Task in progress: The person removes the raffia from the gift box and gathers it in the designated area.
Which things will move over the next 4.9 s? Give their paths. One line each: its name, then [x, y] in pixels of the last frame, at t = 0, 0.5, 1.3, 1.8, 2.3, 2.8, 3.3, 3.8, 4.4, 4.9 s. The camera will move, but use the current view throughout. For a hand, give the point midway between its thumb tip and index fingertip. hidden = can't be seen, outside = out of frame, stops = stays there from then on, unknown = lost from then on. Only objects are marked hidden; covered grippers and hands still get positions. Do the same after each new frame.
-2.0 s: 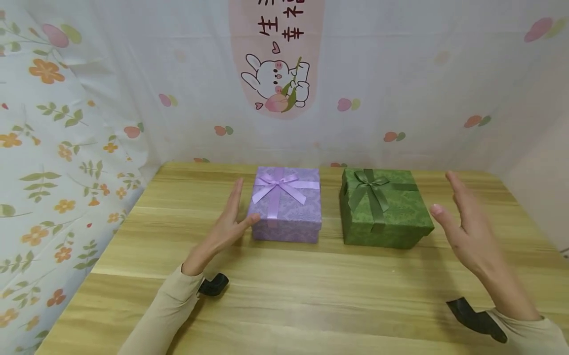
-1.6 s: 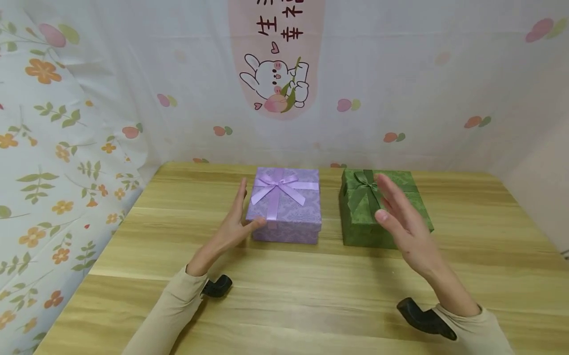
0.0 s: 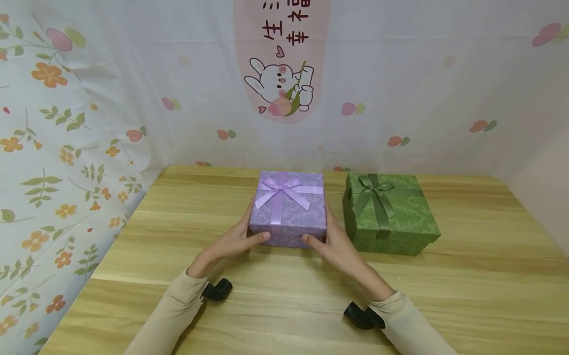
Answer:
purple gift box lid with ribbon bow: [289, 201] [288, 199] [289, 198] [289, 198] [289, 197] [289, 195] [288, 190] stops
left hand: [265, 213] [264, 211] [263, 210] [264, 210] [264, 209] [264, 207] [263, 201] [260, 201] [267, 214] [267, 222]

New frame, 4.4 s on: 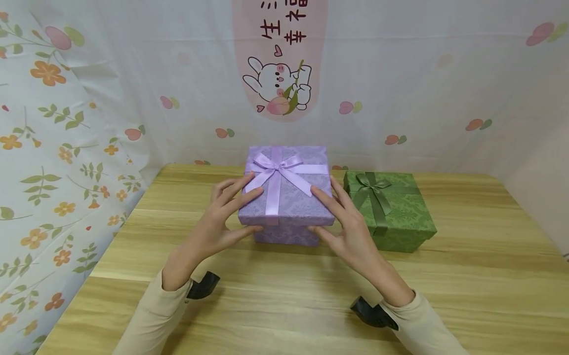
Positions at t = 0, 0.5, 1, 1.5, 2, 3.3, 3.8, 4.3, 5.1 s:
purple gift box lid with ribbon bow: [287, 183] [286, 187] [286, 193] [288, 196] [278, 200] [285, 221] [296, 198] [263, 187] [198, 193]
left hand: [265, 211] [265, 219] [267, 228] [269, 222] [255, 215] [241, 193] [245, 194] [215, 191] [151, 193]
right hand: [315, 211] [315, 212] [318, 216] [321, 217] [332, 205] [336, 219] [345, 201] [311, 190] [237, 196]

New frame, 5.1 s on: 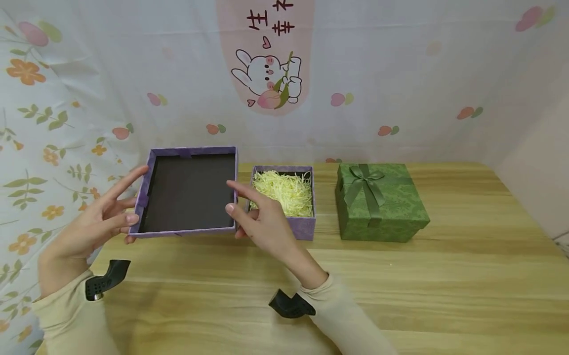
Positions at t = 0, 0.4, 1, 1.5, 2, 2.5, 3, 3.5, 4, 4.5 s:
purple gift box lid with ribbon bow: [188, 192] [183, 198] [185, 208] [189, 217] [192, 220] [196, 224] [200, 225] [201, 224] stops
left hand: [140, 194] [139, 198] [149, 205] [156, 214] [162, 218] [165, 223] [169, 224] [173, 223] stops
right hand: [228, 194] [218, 206] [215, 216] [215, 225] [217, 230] [220, 232] [224, 232] stops

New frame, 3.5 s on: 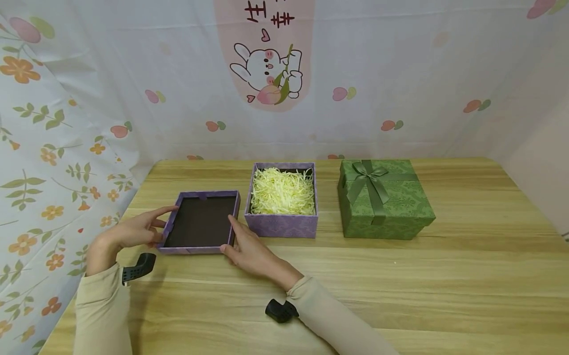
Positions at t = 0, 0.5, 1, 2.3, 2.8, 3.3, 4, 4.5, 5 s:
left hand: [173, 223] [173, 223] [175, 220] [168, 200] [173, 202] [189, 201] [286, 189] [308, 197] [308, 201]
right hand: [227, 230] [228, 230] [227, 231] [316, 184] [317, 194] stops

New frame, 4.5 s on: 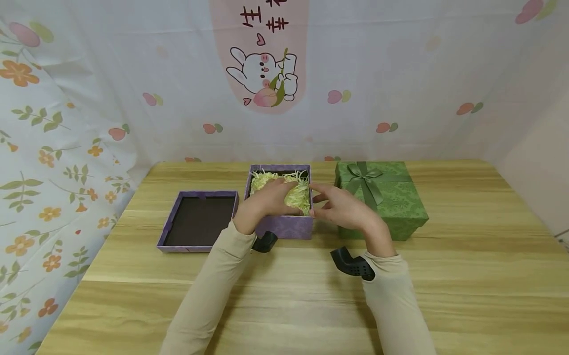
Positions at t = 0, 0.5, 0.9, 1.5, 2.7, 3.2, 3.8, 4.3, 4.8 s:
bunch of pale yellow raffia: [281, 194] [279, 196] [279, 197] [278, 199] [278, 201] [278, 197] [274, 189] [273, 186] [266, 188]
left hand: [304, 198] [303, 202] [302, 200] [297, 198] [299, 205] [296, 204] [293, 192] [292, 185] [283, 183]

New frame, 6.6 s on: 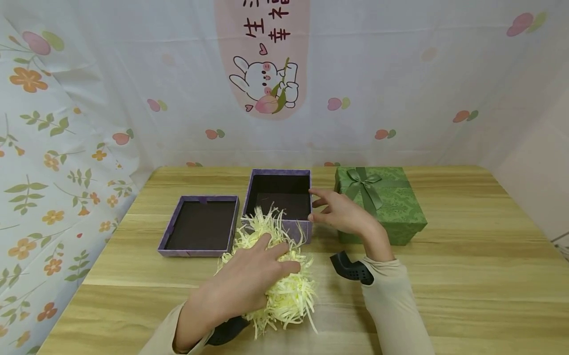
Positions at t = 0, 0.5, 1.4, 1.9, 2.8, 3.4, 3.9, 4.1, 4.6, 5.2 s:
bunch of pale yellow raffia: [269, 275] [274, 286] [277, 277] [279, 278] [280, 286] stops
left hand: [282, 283] [291, 293] [297, 276] [300, 274] [280, 270] [271, 256] [275, 249] [266, 243] [276, 261] [346, 241]

